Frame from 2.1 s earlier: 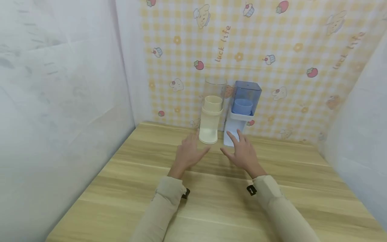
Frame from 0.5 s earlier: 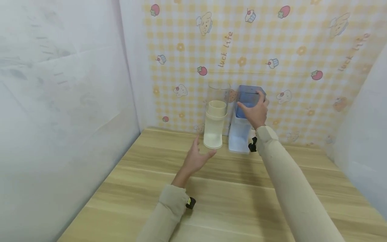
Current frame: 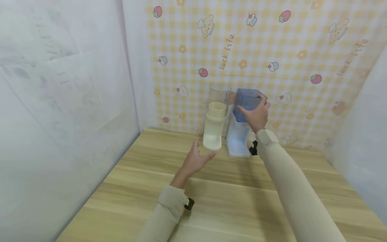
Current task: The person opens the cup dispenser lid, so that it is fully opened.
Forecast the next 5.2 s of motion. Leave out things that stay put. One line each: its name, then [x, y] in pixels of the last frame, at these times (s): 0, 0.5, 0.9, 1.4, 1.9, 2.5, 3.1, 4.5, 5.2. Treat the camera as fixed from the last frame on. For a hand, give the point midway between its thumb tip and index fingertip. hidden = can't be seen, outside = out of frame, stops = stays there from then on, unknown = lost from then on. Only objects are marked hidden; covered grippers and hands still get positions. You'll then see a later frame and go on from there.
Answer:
translucent dark blue dispenser lid: [249, 105] [247, 110] [247, 117] [243, 126] [239, 135] [240, 139] [241, 138] [242, 137] [252, 131]
light blue cup dispenser base: [239, 134] [239, 140] [237, 147] [233, 158] [231, 169] [230, 172] [231, 171] stops
left hand: [205, 145] [210, 145] [209, 147] [209, 148] [212, 152] [221, 151] [222, 150] stops
right hand: [247, 99] [251, 104] [253, 111] [252, 121] [252, 128] [252, 130] [249, 133] [248, 133] [260, 126]

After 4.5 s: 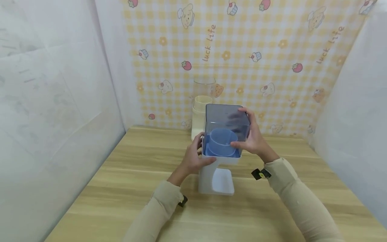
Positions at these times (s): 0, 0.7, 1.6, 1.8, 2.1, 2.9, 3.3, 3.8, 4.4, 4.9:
translucent dark blue dispenser lid: [226, 130] [236, 123] [259, 115] [261, 115] [260, 116] [260, 126] [259, 128] stops
right hand: [232, 125] [243, 117] [273, 106] [274, 107] [272, 111] [268, 121] [266, 123] [261, 125] [259, 127] [259, 128]

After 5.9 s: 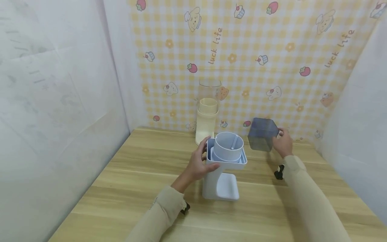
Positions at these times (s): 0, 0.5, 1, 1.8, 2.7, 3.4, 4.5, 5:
light blue cup dispenser base: [223, 167] [221, 166] [221, 165] [221, 167] [222, 165] [223, 167] [235, 154] [236, 149]
left hand: [213, 149] [212, 147] [211, 147] [210, 148] [203, 155] [191, 169] [148, 211] [151, 212]
right hand: [276, 133] [273, 130] [261, 132] [250, 135] [237, 147] [236, 155] [244, 144] [245, 140]

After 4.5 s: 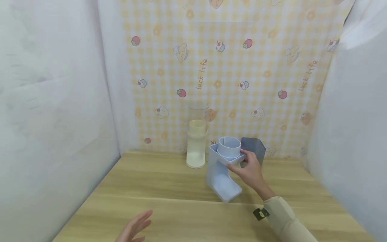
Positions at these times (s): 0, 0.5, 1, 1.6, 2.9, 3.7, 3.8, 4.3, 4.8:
light blue cup dispenser base: [224, 168] [224, 164] [223, 160] [217, 159] [217, 150] [213, 144] [212, 144] [214, 140] [214, 140]
left hand: [143, 229] [146, 230] [146, 213] [151, 198] [149, 200] [162, 180] [162, 178] [163, 177] [168, 173]
right hand: [232, 158] [232, 155] [231, 154] [229, 151] [228, 141] [227, 137] [226, 137] [216, 124] [193, 111]

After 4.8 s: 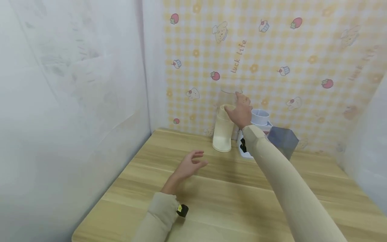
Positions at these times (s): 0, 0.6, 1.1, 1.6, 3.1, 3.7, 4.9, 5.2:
clear dispenser lid: [229, 104] [231, 104] [231, 105] [227, 115] [229, 133] stops
cream cup dispenser base: [224, 128] [223, 130] [220, 130] [217, 142] [220, 164] stops
left hand: [203, 157] [203, 160] [203, 161] [202, 160] [210, 152] [212, 147] stops
right hand: [229, 98] [225, 97] [225, 102] [227, 104] [237, 123] [233, 127] [232, 132] [231, 129]

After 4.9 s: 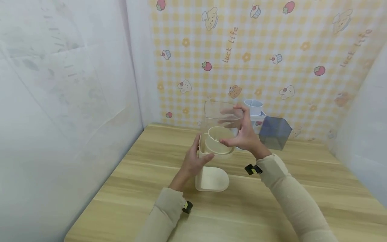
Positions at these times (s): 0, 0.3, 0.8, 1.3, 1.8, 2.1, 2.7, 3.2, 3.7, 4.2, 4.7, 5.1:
clear dispenser lid: [221, 126] [221, 126] [224, 125] [228, 123] [238, 116] [261, 121] [284, 140] [283, 151] [282, 151] [284, 149] stops
left hand: [208, 142] [205, 143] [206, 144] [208, 144] [205, 143] [204, 145] [205, 147] [206, 147] [207, 148] [209, 147] [205, 144] [199, 144]
right hand: [225, 124] [224, 120] [228, 122] [230, 119] [247, 119] [276, 115] [290, 132] [290, 142] [290, 144] [298, 140] [244, 141] [223, 145]

